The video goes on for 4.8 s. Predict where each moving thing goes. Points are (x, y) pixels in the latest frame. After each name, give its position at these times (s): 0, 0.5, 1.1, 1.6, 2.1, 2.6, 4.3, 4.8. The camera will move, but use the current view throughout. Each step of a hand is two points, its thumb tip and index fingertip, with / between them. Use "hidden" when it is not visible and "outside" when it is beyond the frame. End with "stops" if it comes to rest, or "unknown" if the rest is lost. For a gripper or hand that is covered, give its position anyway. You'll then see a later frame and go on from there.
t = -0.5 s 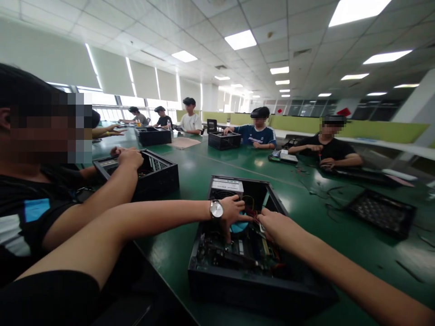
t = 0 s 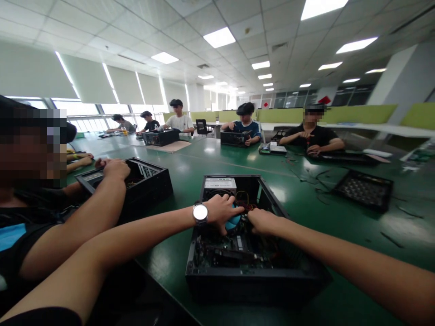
open black computer case with teal fan: (245, 243) (245, 243) (245, 243) (250, 237) (207, 182) (129, 189) stops
open black computer case with dark fan: hidden hidden hidden hidden (231, 134) (231, 134) (246, 229) (249, 252)
left hand: (225, 235)/(243, 209) (225, 236)/(240, 208) (225, 233)/(244, 209) (237, 307)/(251, 257) (189, 203)/(199, 188) (198, 207)/(206, 195) (255, 231)/(256, 220) (229, 243)/(250, 227)
right hand: (251, 230)/(250, 223) (235, 217)/(236, 209) (235, 215)/(239, 211) (348, 248)/(341, 236) (244, 187)/(246, 186) (208, 187)/(210, 182) unknown

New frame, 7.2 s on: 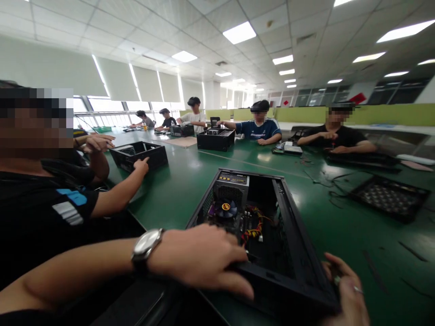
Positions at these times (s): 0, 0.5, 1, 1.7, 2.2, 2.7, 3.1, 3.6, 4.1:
open black computer case with dark fan: (251, 240) (186, 169) (153, 164) stops
left hand: (247, 279)/(239, 252) (182, 184)/(183, 174) (218, 200)/(223, 197) (229, 209)/(235, 208) (228, 211)/(234, 209) (228, 214)/(235, 212) stops
right hand: (341, 270)/(322, 254) (211, 172)/(213, 172) (245, 213)/(242, 210) (264, 223)/(263, 228) (264, 226)/(259, 229) stops

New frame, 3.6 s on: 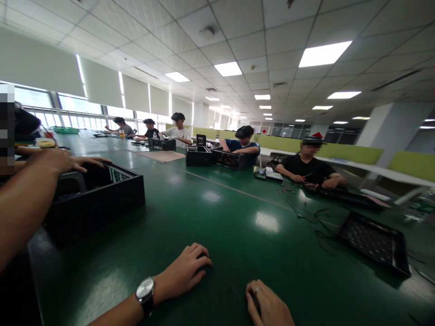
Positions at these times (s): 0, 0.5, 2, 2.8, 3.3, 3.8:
large black computer case with drive bays: (230, 159) (230, 159) (230, 159) (251, 186) (247, 206) outside
left hand: (202, 272)/(213, 267) (203, 272)/(213, 267) (204, 267)/(211, 266) (245, 186)/(243, 178) (239, 214)/(231, 205) (221, 280)/(227, 246)
right hand: (250, 296)/(244, 297) (250, 295)/(244, 297) (251, 295)/(245, 297) (259, 307)/(251, 311) outside/(292, 301) outside/(255, 304)

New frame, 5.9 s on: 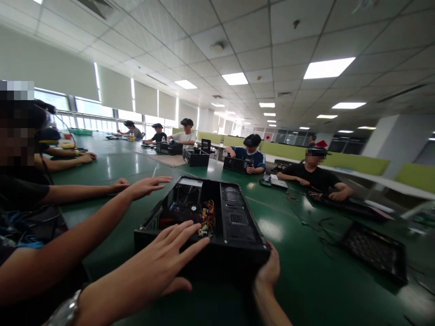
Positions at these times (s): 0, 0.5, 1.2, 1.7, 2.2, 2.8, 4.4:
large black computer case with drive bays: (204, 226) (176, 203) stops
open black computer case with dark fan: (235, 165) (235, 165) (235, 165) (230, 191) (249, 277) (246, 298) (224, 266)
left hand: (188, 290)/(213, 245) (238, 272)/(249, 263) (231, 250)/(237, 243) (233, 193)/(228, 189) (269, 324)/(256, 294) (213, 256)/(235, 244) (239, 303)/(245, 277)
right hand: (272, 250)/(265, 234) (248, 256)/(241, 245) (268, 275)/(262, 264) (267, 316)/(260, 293) (313, 267)/(302, 236) (241, 271)/(239, 261) (284, 279)/(273, 258)

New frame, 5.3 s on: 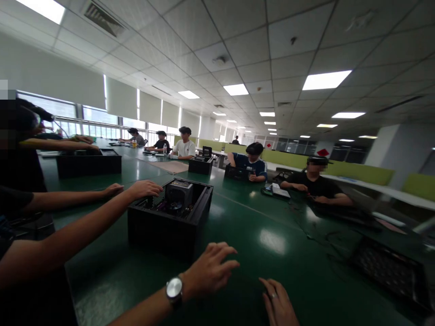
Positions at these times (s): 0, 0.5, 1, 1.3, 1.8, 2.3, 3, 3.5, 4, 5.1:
open black computer case with teal fan: hidden hidden (238, 182) (238, 182) (229, 209) outside outside outside outside (192, 256)
teal CPU cooler fan: hidden hidden hidden hidden (228, 202) (228, 202) (213, 279) (212, 281) (213, 282) (191, 239)
left hand: (225, 271)/(235, 263) (254, 311)/(262, 294) (249, 297)/(255, 285) (237, 233)/(241, 225) (235, 213)/(229, 209) (230, 318)/(245, 271) (197, 311)/(233, 277) (203, 315)/(232, 271) (203, 314)/(233, 269) (154, 267)/(171, 258)

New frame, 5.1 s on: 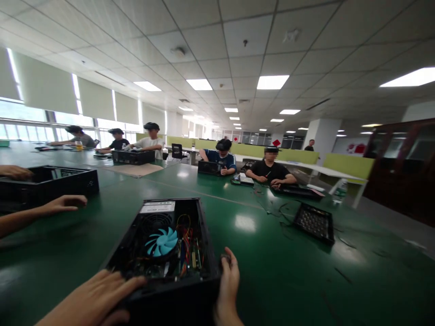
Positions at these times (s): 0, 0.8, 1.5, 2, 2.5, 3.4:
open black computer case with teal fan: (167, 258) (50, 226) stops
open black computer case with dark fan: (209, 168) (209, 168) (209, 168) (201, 199) outside outside
small square CPU chip: (225, 260) (252, 284) (245, 284) (254, 287) (247, 289) hidden
left hand: (120, 284)/(140, 267) (206, 258)/(213, 250) (202, 254)/(207, 248) (209, 198)/(203, 199) (191, 308)/(213, 279) (179, 283)/(204, 254)
right hand: (225, 254)/(224, 249) (246, 281)/(246, 284) (244, 285)/(238, 284) (250, 288)/(246, 281) (235, 316)/(227, 276) (205, 290)/(207, 277)

